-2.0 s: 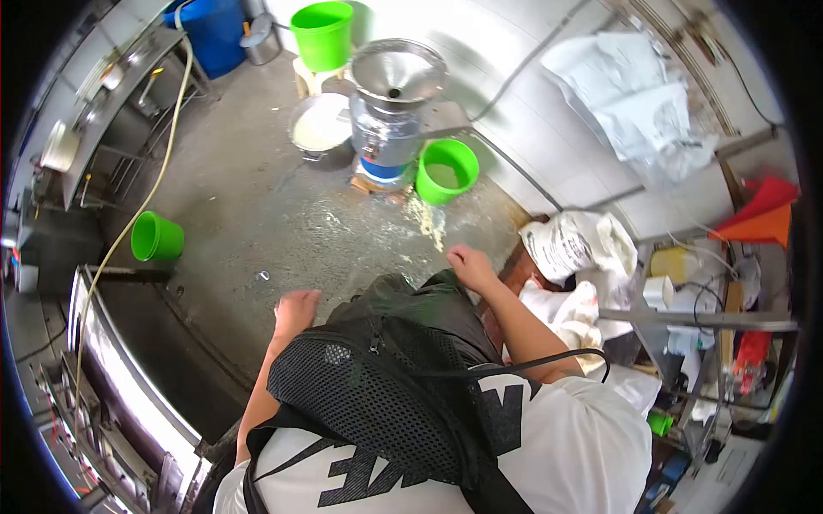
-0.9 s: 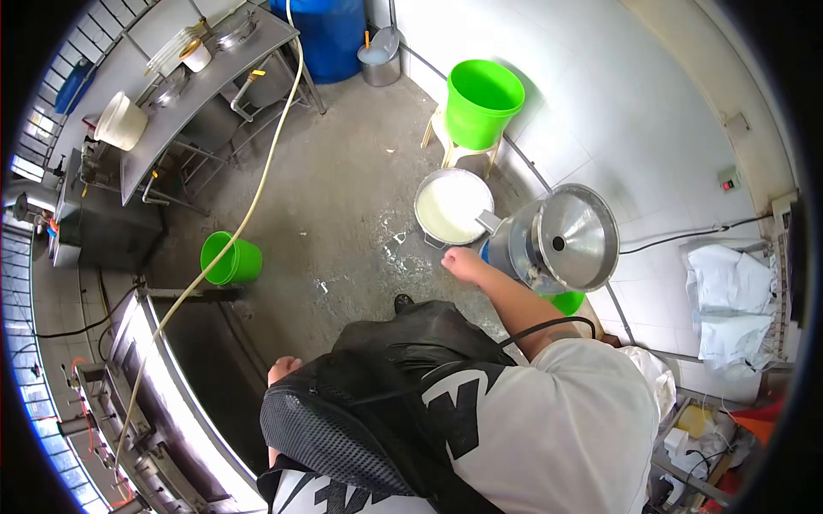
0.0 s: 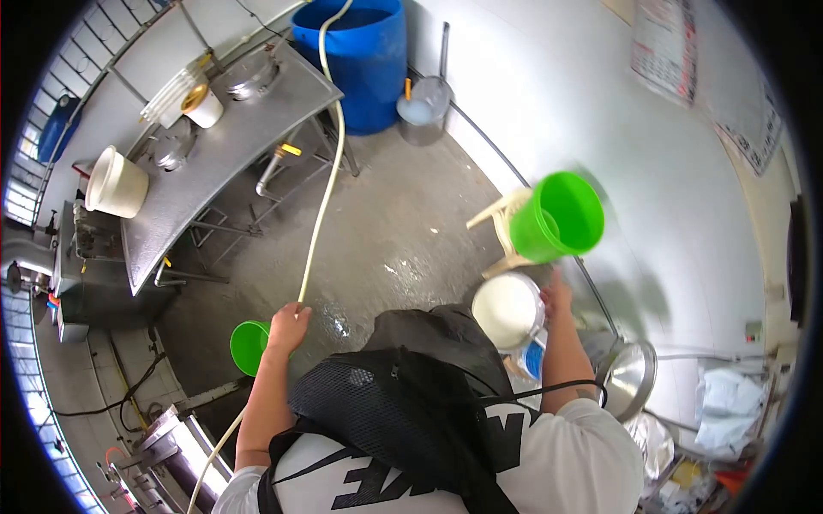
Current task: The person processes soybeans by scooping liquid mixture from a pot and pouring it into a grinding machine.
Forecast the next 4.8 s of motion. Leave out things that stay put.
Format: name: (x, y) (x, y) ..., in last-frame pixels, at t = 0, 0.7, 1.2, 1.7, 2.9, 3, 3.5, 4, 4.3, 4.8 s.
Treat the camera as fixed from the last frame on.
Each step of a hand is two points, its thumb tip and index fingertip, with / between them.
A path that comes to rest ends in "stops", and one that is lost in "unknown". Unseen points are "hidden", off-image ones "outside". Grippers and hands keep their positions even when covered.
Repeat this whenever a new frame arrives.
green plastic bucket: (558, 217) (434, 145) (246, 344) (317, 476) outside outside outside outside stops
left hand: (308, 313)/(301, 311) (314, 303)/(312, 311) (260, 405)/(265, 399) (342, 501)/(342, 496) outside outside outside outside outside outside
right hand: (551, 268)/(550, 279) (468, 148)/(472, 139) (256, 306)/(242, 300) (250, 397)/(251, 392) outside outside outside outside outside outside

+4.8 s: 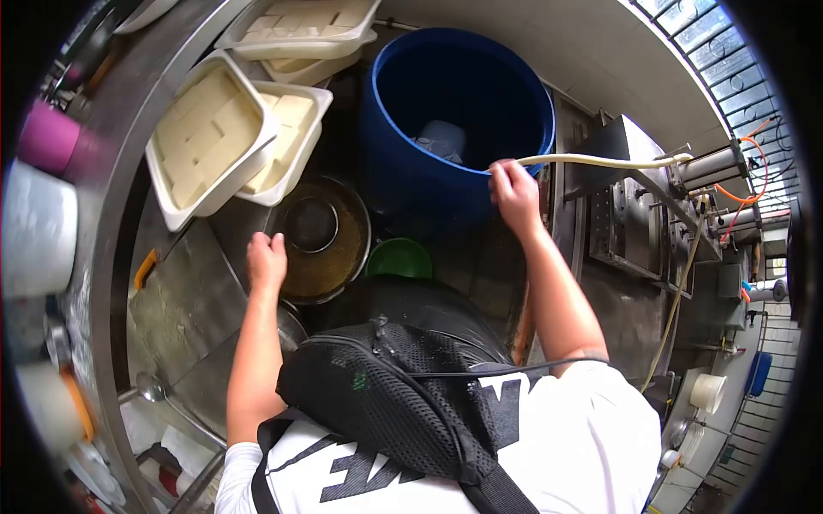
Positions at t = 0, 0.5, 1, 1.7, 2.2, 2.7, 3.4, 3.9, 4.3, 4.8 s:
green plastic bucket: (399, 260) (399, 260) (399, 260) (399, 260) (399, 260) (395, 270) (393, 271) (423, 322) (394, 320) (389, 357)
white plastic jug scoop: (440, 141) (436, 138) (436, 141) (525, 132) (461, 357) (429, 329) (447, 368) (471, 394) (545, 407) (599, 343)
left hand: (280, 234)/(268, 242) (271, 219)/(259, 225) (271, 219)/(262, 222) (277, 212)/(265, 220) (426, 318)/(419, 304) (410, 289)/(408, 283) (389, 291)/(391, 292) (413, 336)/(417, 338) (383, 352)/(380, 340) (389, 383)/(371, 379)
right hand: (495, 167)/(491, 173) (431, 158)/(431, 154) (422, 157)/(420, 153) (560, 121)/(561, 121) (456, 338)/(468, 315) (427, 318)/(435, 304) (439, 360)/(448, 345) (423, 399)/(426, 375) (570, 459)/(601, 455) (528, 426)/(542, 422)

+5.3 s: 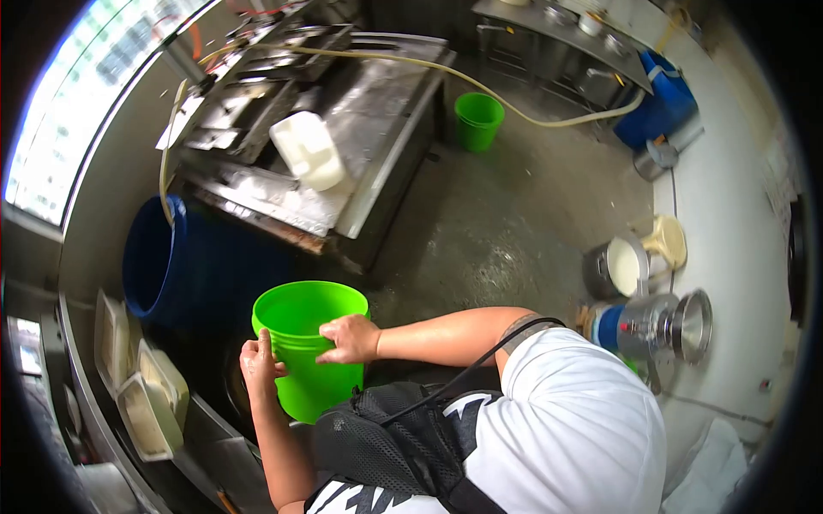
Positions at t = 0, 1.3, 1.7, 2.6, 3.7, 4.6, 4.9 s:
green plastic bucket: (311, 344) (537, 150) (534, 138) (626, 136) (631, 171) (631, 196) (634, 214)
left hand: (262, 329)/(268, 347) (499, 166)/(497, 174) (511, 141)/(504, 145) (614, 120)/(610, 124) (624, 153)/(621, 154) (626, 173)/(623, 173) (631, 192)/(627, 193)
right hand: (322, 361)/(334, 340) (543, 184)/(543, 168) (619, 225)/(621, 230) (658, 234)/(659, 242) (640, 241)/(636, 252) (606, 270)/(601, 279) (594, 282)/(591, 290)

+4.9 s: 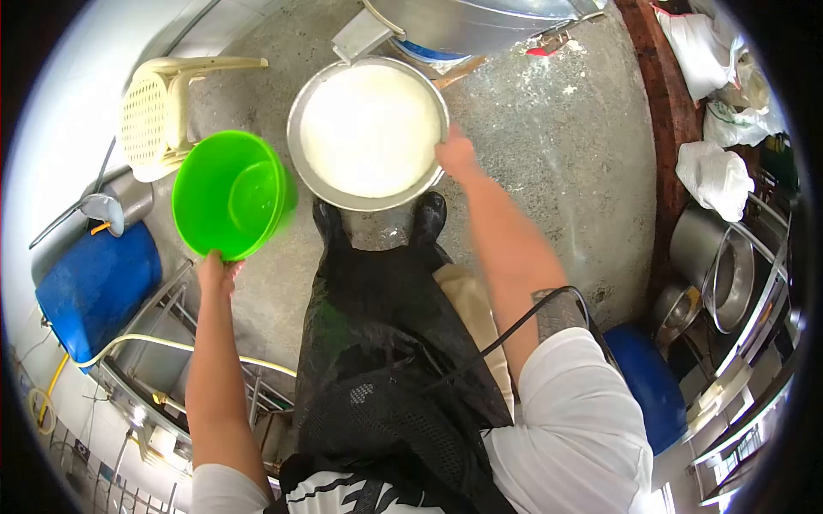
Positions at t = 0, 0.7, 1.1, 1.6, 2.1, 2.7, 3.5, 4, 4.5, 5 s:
green plastic bucket: (233, 195) (331, 87) (345, 86) stops
metal pot of soy milk: (368, 134) (465, 157) (498, 158) (507, 149) stops
long-handled metal strainer: (102, 213) (102, 213) (102, 213) (102, 213) (102, 213) (102, 213) (102, 213) (102, 213) (95, 218) (85, 224)
left hand: (217, 245)/(225, 243) (307, 127)/(312, 125) (327, 129)/(330, 126) (294, 226)/(288, 213) (133, 332)/(142, 329) (140, 343)/(144, 338) (105, 347)/(110, 346) (32, 261)/(29, 264) (30, 240)/(31, 245) (53, 294)/(53, 292)
right hand: (439, 143)/(450, 131) (531, 165)/(539, 169) (533, 206)/(534, 209) (505, 260)/(505, 267) (530, 354)/(529, 355) (422, 317)/(434, 298) (434, 283)/(446, 290) (117, 233)/(127, 222) (131, 270)/(144, 265) (166, 290)/(187, 282)

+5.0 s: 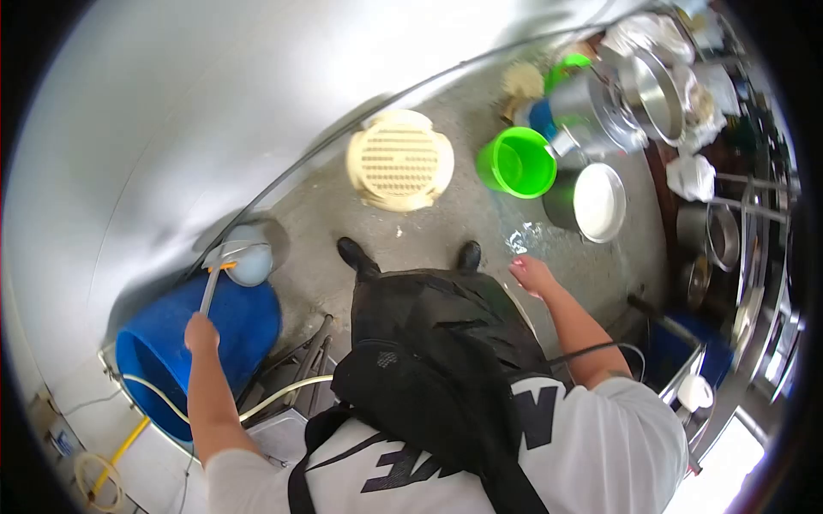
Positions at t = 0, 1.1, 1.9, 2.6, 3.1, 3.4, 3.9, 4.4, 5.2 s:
white plastic jug scoop: (696, 393) (696, 393) (696, 393) (696, 393) (696, 393) (696, 393) (696, 393) (733, 343) (756, 326)
long-handled metal strainer: (240, 254) (520, 150) (521, 163) (541, 170) stops
left hand: (204, 323)/(202, 322) (468, 178)/(450, 175) (446, 171)/(440, 152) (594, 272)/(587, 264) (676, 296)/(675, 287) (702, 288)/(699, 282) (728, 286)/(726, 281) (740, 284)/(738, 279) (747, 276)/(749, 266)
right hand: (512, 268)/(515, 267) (553, 312)/(553, 316) (534, 315)/(532, 317) (592, 391)/(586, 390) (636, 377)/(633, 378) (675, 371)/(673, 373) (710, 389)/(705, 391) (740, 349)/(736, 351) (762, 318)/(763, 314)

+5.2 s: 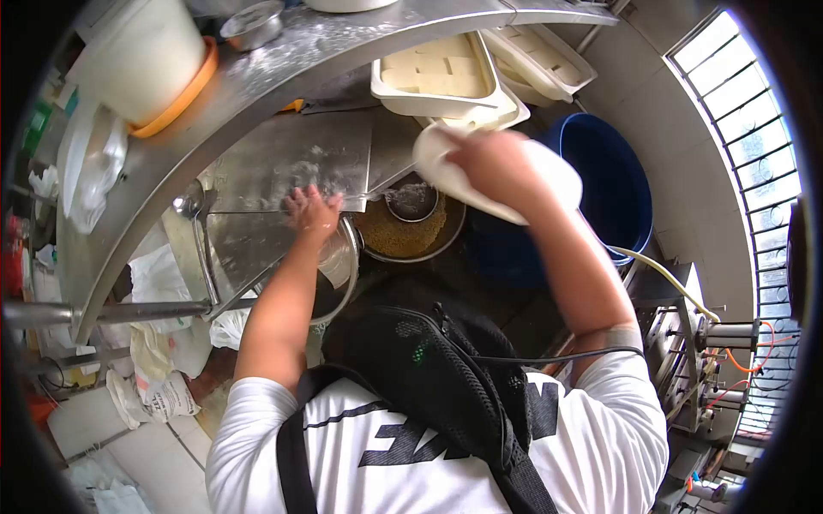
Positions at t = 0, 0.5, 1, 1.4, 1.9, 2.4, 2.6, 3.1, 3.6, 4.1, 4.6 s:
white plastic jug scoop: (495, 173) (595, 185) (542, 238) (529, 220) (560, 170) (592, 165) (515, 185) (296, 375) (268, 405) (249, 501) outside
left hand: (342, 202)/(313, 187) (339, 201)/(309, 196) (380, 285)/(359, 290) (427, 261)/(420, 268) (415, 297)/(408, 310) (376, 394)/(371, 398) (358, 427)/(354, 429) (376, 487)/(381, 486) outside outside outside
right hand: (461, 161)/(444, 140) (603, 180)/(609, 174) (537, 215)/(541, 211) (523, 200)/(530, 195) (565, 150)/(563, 156) (609, 128)/(623, 138) (553, 141)/(556, 146) (269, 369)/(283, 359) (259, 426)/(257, 413) outside outside

